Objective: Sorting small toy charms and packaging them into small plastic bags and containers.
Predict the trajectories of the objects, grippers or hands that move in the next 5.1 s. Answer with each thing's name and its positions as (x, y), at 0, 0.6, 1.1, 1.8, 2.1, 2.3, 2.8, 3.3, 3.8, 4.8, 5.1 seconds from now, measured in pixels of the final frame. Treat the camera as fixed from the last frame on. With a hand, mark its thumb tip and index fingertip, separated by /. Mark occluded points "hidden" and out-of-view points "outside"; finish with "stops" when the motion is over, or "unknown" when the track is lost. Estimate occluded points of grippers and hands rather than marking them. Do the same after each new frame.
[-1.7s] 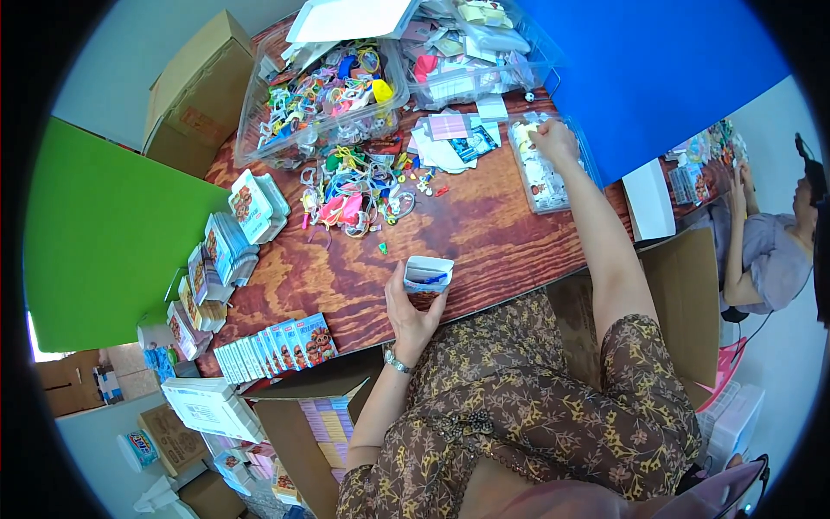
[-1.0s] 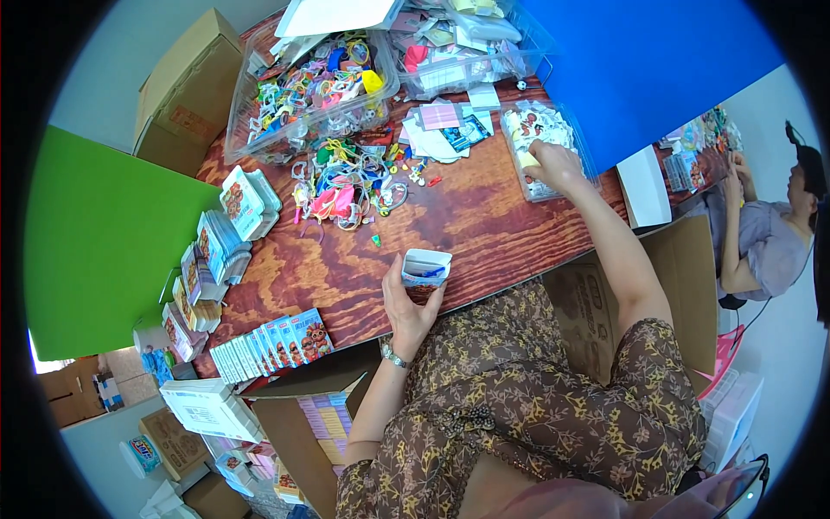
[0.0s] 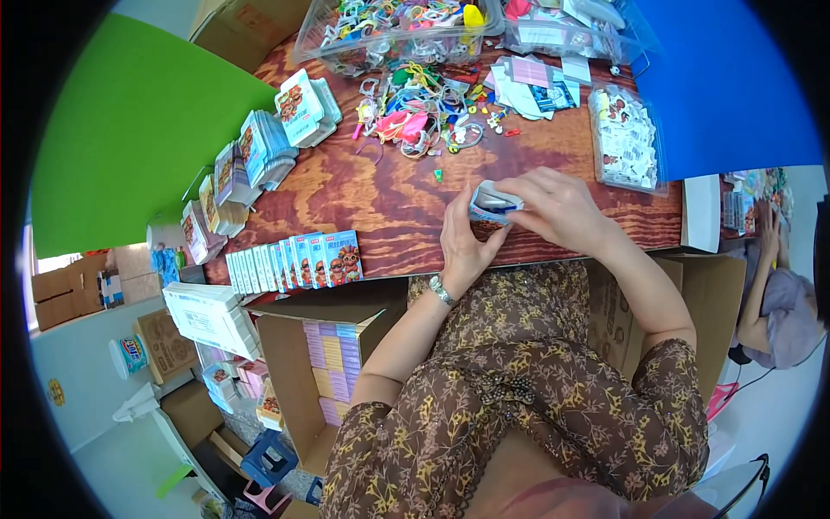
small blue printed box: (492, 209) (501, 203) (499, 205) (490, 208) (493, 210) (490, 209) (364, 242) (358, 254) stops
bunch of flat purple cartons: (228, 171) (228, 171) (228, 171) (228, 171) (228, 171) (228, 171) (228, 171) (228, 171) (235, 163) (213, 167) (263, 123)
left hand: (504, 226)/(466, 185) (491, 232)/(483, 199) (482, 218)/(485, 205) (483, 220)/(478, 208) (481, 223)/(482, 213) (487, 224)/(483, 212) (361, 238)/(350, 225) (250, 167)/(229, 171) (253, 169)/(241, 184) (220, 184)/(216, 184) (270, 178)/(255, 156)
right hand: (513, 218)/(505, 195) (523, 212)/(517, 201) (523, 199)/(517, 189) (512, 216)/(503, 205) (517, 227)/(502, 213) (515, 226)/(500, 214) (472, 223)/(457, 207) (481, 224)/(468, 209) (479, 239)/(466, 226) (469, 246)/(454, 236) (444, 219)/(430, 203)

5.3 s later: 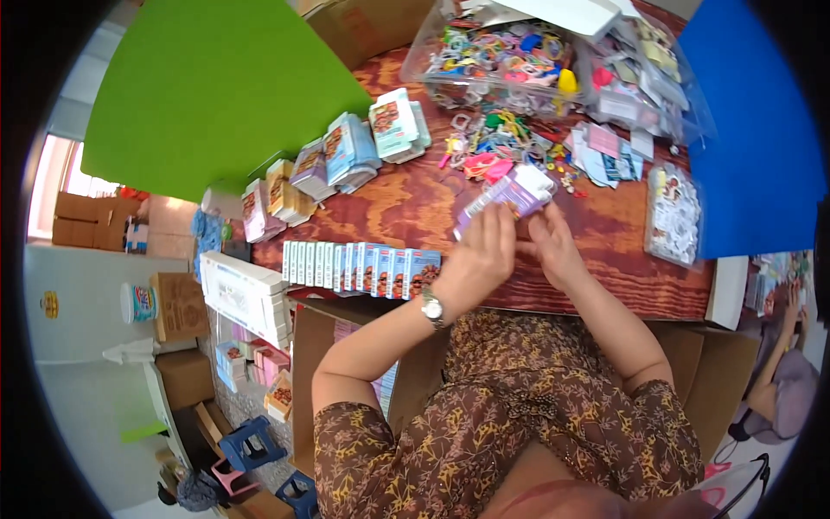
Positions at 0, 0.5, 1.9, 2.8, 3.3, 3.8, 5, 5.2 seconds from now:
bunch of flat purple cartons: (506, 199) (508, 193) (519, 221) stops
purple printed carton: hidden hidden (576, 268) (575, 277) (572, 288) (567, 288) (561, 293) (560, 291)
left hand: (495, 236)/(496, 205) (515, 232)/(483, 189) (556, 262)/(517, 210) (557, 276)/(545, 236) (562, 282)/(533, 222) (559, 283)/(534, 221) (565, 296)/(529, 239) (562, 295)/(524, 239)
right hand: (527, 220)/(528, 197) (512, 204)/(524, 181) (563, 243)/(558, 232) (564, 264)/(560, 255) (572, 258)/(563, 249) (564, 261)/(556, 243) (560, 273)/(548, 258) (559, 280)/(546, 255)

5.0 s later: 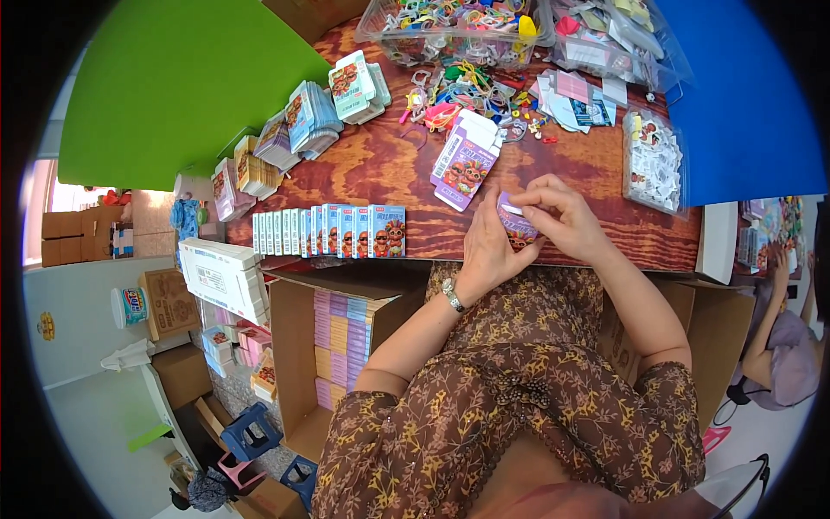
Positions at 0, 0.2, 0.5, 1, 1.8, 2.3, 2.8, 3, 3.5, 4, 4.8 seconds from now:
purple printed carton: (517, 222) (516, 219) (517, 222) (523, 215) (517, 224) (517, 222) (534, 219) (573, 188) (587, 178) stops
purple printed carton: hidden hidden hidden hidden hidden hidden hidden hidden (472, 158) (476, 161) (505, 191)
left hand: (538, 241)/(493, 183) (535, 241)/(489, 184) (534, 244)/(491, 186) (535, 239)/(502, 182) (534, 246)/(496, 195) (537, 246)/(497, 190) (543, 232)/(512, 179) (503, 180)/(459, 138) (491, 182)/(442, 134) (497, 183)/(446, 139) (527, 207)/(481, 159)
right hand: (527, 215)/(514, 199) (527, 222)/(511, 196) (528, 225)/(511, 199) (521, 233)/(523, 184) (533, 234)/(526, 199) (537, 237)/(525, 208) (555, 206)/(548, 187) (593, 171)/(588, 157) (540, 183)/(541, 148) (504, 190)/(506, 159) (520, 203)/(530, 182)

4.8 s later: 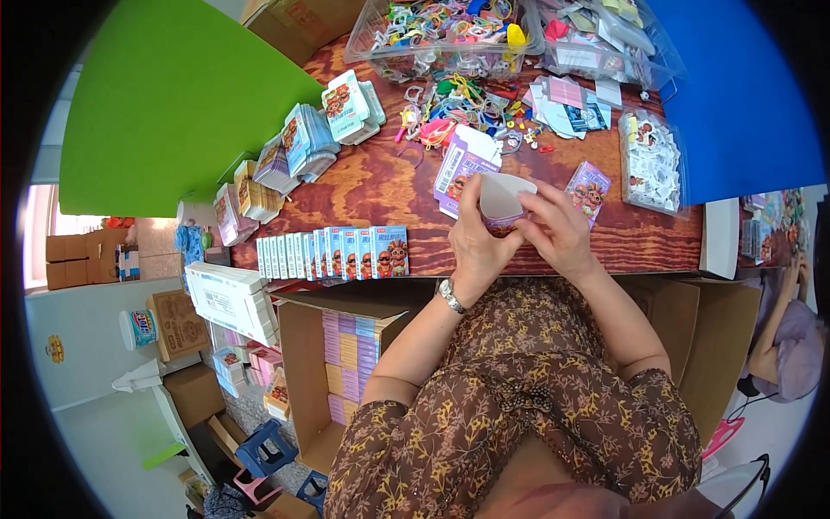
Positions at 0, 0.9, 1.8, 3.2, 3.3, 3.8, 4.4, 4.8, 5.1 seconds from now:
purple printed carton: (503, 208) (513, 219) (518, 234) (513, 237) (512, 237) (501, 229) (507, 233) (520, 250) (519, 250)
left hand: (527, 222)/(478, 178) (532, 239)/(495, 184) (533, 248)/(488, 193) (533, 248)/(491, 198) (532, 249)/(492, 199) (522, 242)/(483, 199) (527, 245)/(489, 201) (520, 238)/(513, 216) (523, 242)/(507, 211)
right hand: (519, 219)/(528, 198) (533, 214)/(526, 196) (535, 227)/(522, 215) (522, 227)/(514, 212) (520, 230)/(511, 215) (517, 239)/(505, 209) (524, 242)/(515, 218) (532, 231)/(528, 205) (528, 229)/(523, 203)

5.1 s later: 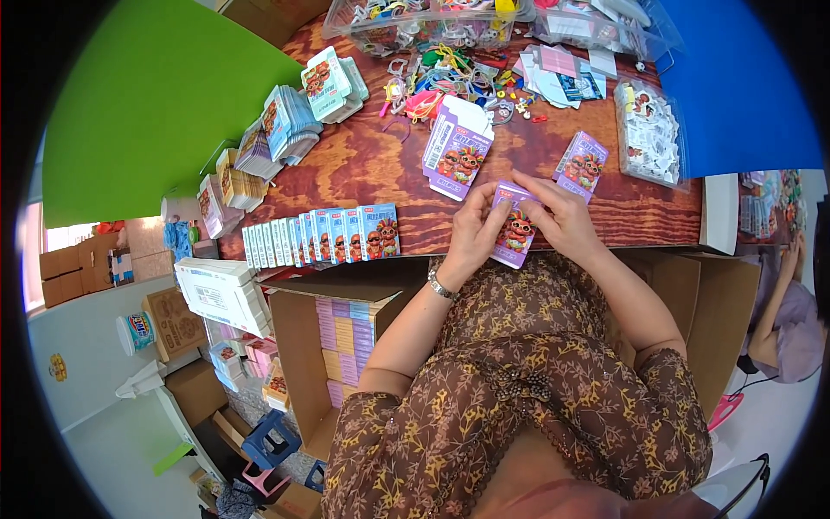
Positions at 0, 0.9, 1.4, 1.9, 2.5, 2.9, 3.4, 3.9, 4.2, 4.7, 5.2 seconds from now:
bunch of flat purple cartons: (458, 148) (458, 148) (462, 131) (479, 149) stops
purple printed carton: (515, 224) (566, 179) (604, 147) stops
purple printed carton: hidden hidden (466, 146) (494, 185) (508, 203) (500, 203) stops
left hand: (518, 217)/(500, 184) (512, 197)/(473, 150) (486, 163)/(436, 120) (515, 203)/(468, 162) (522, 222)/(497, 187) (522, 221)/(470, 171) (522, 219)/(486, 179) (521, 217)/(484, 174) (521, 216)/(477, 165) (525, 219)/(482, 167) (524, 220)/(485, 172)
right hand: (524, 203)/(517, 176) (580, 161)/(571, 142) (546, 152)/(543, 117) (511, 199)/(507, 174) (529, 172)/(518, 167) (509, 195)/(503, 180) (509, 195)/(501, 183) (516, 210)/(499, 189) (516, 213)/(502, 183) (529, 201)/(518, 184) (517, 204)/(513, 188)

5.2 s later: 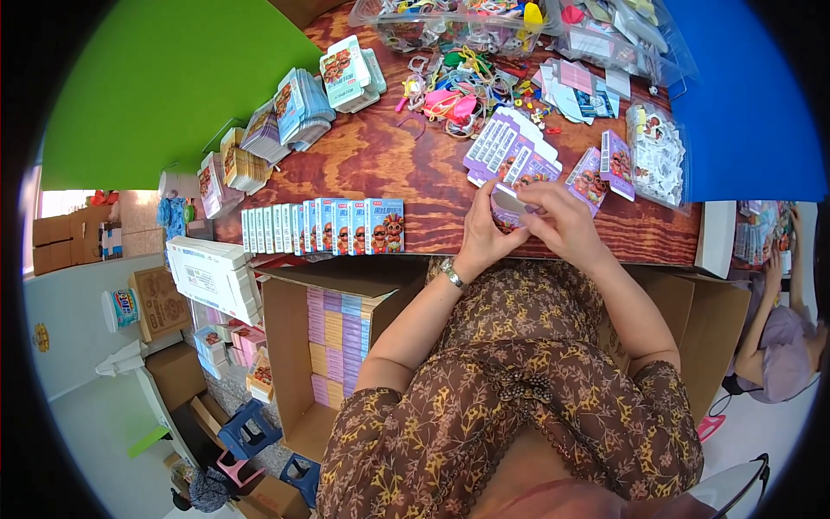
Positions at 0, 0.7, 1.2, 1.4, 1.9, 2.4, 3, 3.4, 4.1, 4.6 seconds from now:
purple printed carton: (510, 208) (511, 212) (509, 208) (510, 208) (507, 208) (513, 213) (523, 221) (619, 165) stops
left hand: (531, 227)/(497, 177) (530, 226)/(497, 182) (532, 217)/(498, 188) (533, 221)/(499, 188) (530, 223)/(499, 191) (531, 230)/(502, 196) (533, 223)/(514, 188) (548, 197)/(519, 142) (526, 209)/(491, 156) (526, 212)/(489, 167)
right hand: (528, 210)/(525, 194) (522, 210)/(511, 199) (525, 208)/(518, 194) (529, 206)/(523, 195) (533, 215)/(521, 193) (535, 221)/(523, 194) (532, 212)/(523, 188) (633, 138)/(631, 124) (532, 176)/(531, 166) (534, 203)/(537, 181)

